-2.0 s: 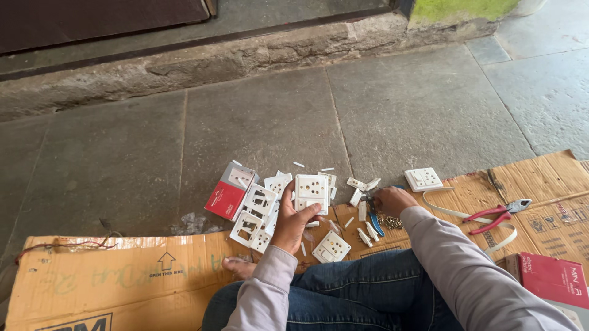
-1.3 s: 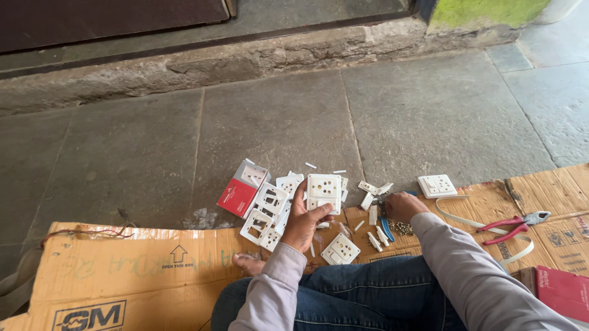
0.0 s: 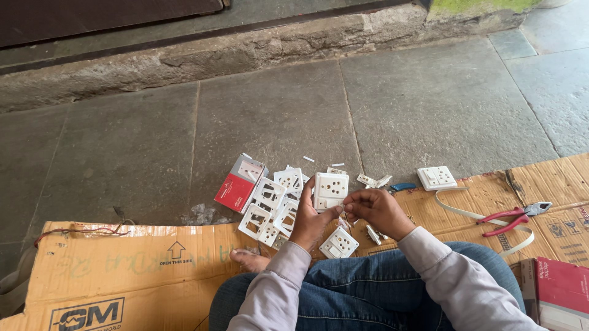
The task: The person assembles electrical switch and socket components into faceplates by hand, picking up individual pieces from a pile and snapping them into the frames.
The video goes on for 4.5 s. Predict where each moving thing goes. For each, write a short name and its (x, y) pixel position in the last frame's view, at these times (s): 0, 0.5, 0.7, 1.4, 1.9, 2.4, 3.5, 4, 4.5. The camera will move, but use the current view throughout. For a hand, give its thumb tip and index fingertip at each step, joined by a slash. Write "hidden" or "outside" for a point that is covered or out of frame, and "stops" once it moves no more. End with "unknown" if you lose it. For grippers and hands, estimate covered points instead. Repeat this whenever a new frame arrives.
white assembled switch and socket plate: (331, 192) (336, 193) (336, 193) (337, 192) (340, 194) (343, 197) (345, 201) (347, 199) (348, 192)
left hand: (340, 208)/(322, 176) (342, 211)/(328, 178) (341, 211)/(328, 179) (335, 202)/(329, 185) (345, 209)/(333, 186) (351, 219)/(341, 188) (335, 204)/(339, 185) (336, 205)/(338, 187) (363, 221)/(335, 183)
right hand: (350, 207)/(346, 205) (348, 205)/(352, 204) (348, 207)/(354, 207) (352, 207)/(354, 203) (354, 201)/(352, 197) (343, 210)/(343, 206) (368, 185)/(360, 182) (369, 183)/(361, 180) (372, 179)/(365, 177)

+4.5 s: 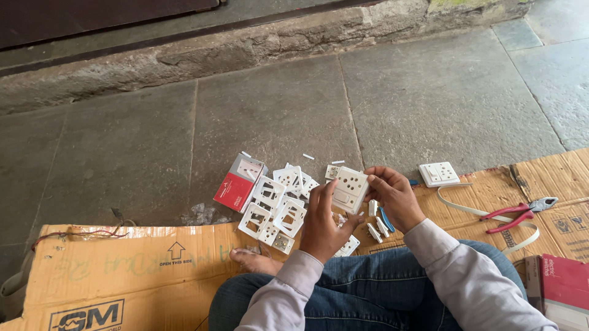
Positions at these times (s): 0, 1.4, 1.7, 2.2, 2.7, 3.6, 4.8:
white assembled switch and socket plate: (349, 189) (350, 188) (337, 184) (316, 189) (329, 191) stops
left hand: (363, 218)/(335, 180) (355, 205)/(342, 196) (315, 189)/(319, 188) (290, 198)/(309, 192) (302, 197)/(322, 194) (309, 197)/(315, 195) (305, 197)/(312, 193)
right hand: (372, 176)/(365, 174) (368, 179)/(370, 178) (404, 162)/(402, 160) (396, 203)/(397, 204) (390, 184)/(390, 186) (338, 206)/(339, 200) (340, 212)/(335, 206)

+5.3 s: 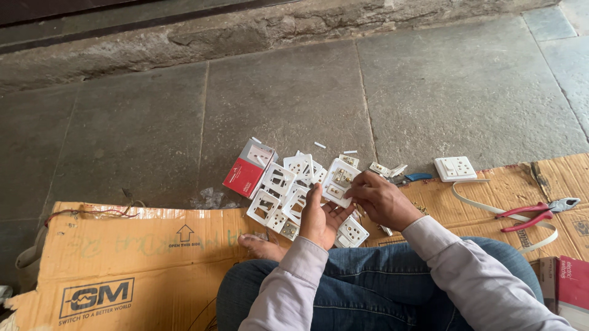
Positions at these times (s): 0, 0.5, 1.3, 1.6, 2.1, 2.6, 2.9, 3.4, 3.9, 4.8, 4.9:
white assembled switch and socket plate: (341, 182) (341, 182) (344, 184) (333, 181) (337, 178) (340, 179) (346, 181) (354, 202) (357, 198) stops
left hand: (316, 186)/(327, 184) (314, 184)/(326, 182) (317, 184)/(334, 183) (308, 184)/(325, 184) (310, 180)/(326, 181) (314, 182)/(326, 180) (325, 182)/(330, 181) (341, 193)/(345, 192) (341, 193)/(344, 193) (337, 189)/(342, 190) (338, 190)/(341, 189)
right hand: (356, 200)/(351, 195) (353, 199)/(350, 192) (354, 204)/(350, 193) (423, 166)/(423, 163) (425, 202)/(427, 194) (416, 196)/(418, 190) (394, 177)/(395, 176) (355, 195)/(359, 186) (366, 191)/(360, 187) (365, 202)/(343, 194) (365, 199)/(347, 188)

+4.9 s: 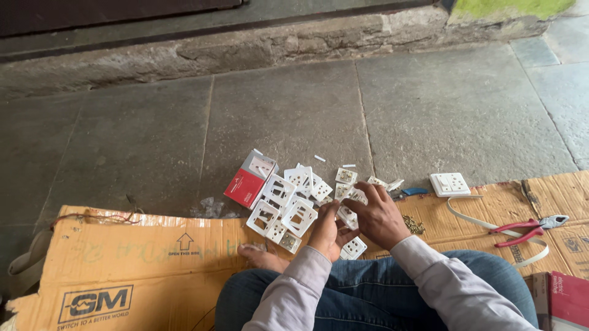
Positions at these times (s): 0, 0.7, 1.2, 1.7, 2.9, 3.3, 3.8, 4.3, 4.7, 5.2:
white assembled switch and socket plate: (351, 208) (351, 206) (346, 195) (349, 196) (358, 197) (356, 200) (356, 227) (356, 235) stops
white faceplate frame: (298, 216) (298, 216) (298, 216) (298, 216) (298, 216) (298, 216) (298, 216) (301, 220) (300, 210) (326, 206)
left hand: (335, 203)/(339, 202) (333, 202)/(338, 201) (320, 196)/(334, 196) (323, 195)/(335, 196) (345, 209)/(330, 176) (340, 200)/(340, 187) (338, 208)/(332, 201) (306, 211)/(298, 199) (302, 213)/(296, 202) (317, 200)/(316, 190)
right hand: (362, 212)/(344, 200) (359, 213)/(340, 202) (356, 218)/(351, 209) (356, 215)/(356, 209) (376, 196)/(371, 185) (368, 210)/(364, 179) (359, 217)/(352, 206) (373, 212)/(373, 194) (433, 200)/(427, 199) (403, 214)/(405, 213)

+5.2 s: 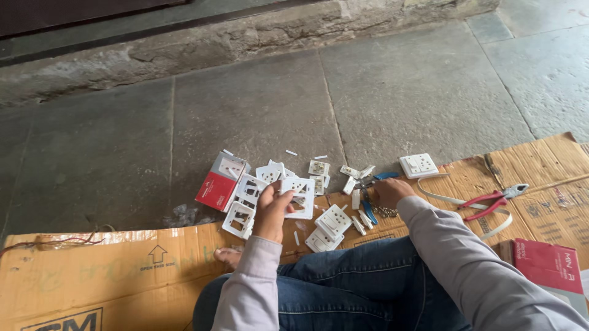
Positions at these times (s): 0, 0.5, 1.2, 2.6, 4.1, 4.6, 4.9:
white faceplate frame: (296, 198) (297, 189) (275, 181) (311, 189) (326, 191) stops
white socket module: (318, 185) (318, 185) hidden (326, 185) (338, 191) stops
left hand: (291, 193)/(289, 183) (290, 183)/(290, 178) (268, 177)/(267, 173) (313, 192)/(317, 179) (340, 203)/(329, 182) (359, 247)/(346, 211) (361, 255)/(350, 214)
right hand: (378, 197)/(381, 196) (376, 199)/(376, 196) (321, 196)/(312, 180) (324, 205)/(326, 177) (344, 186)/(339, 171) stops

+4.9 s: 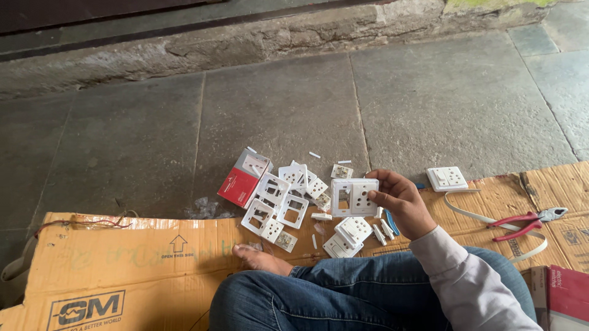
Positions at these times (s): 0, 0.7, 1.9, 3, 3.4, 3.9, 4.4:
white faceplate frame: (355, 198) (347, 204) (344, 199) (343, 194) (342, 197) (342, 191) (343, 193)
white socket module: (364, 198) (356, 201) (351, 195) (349, 192) (348, 195) (349, 188) (349, 189)
left hand: (392, 264)/(383, 221) (351, 201)/(344, 193) (347, 196)/(338, 188) (348, 195)/(337, 187) (346, 195)/(337, 188) (343, 189)/(335, 183) (352, 195)/(338, 185)
right hand: (371, 193)/(367, 179) (372, 200)/(366, 174) (380, 182)/(378, 177) (396, 185)/(397, 185) (398, 207)/(398, 205) (382, 189)/(383, 190) (362, 205)/(363, 198)

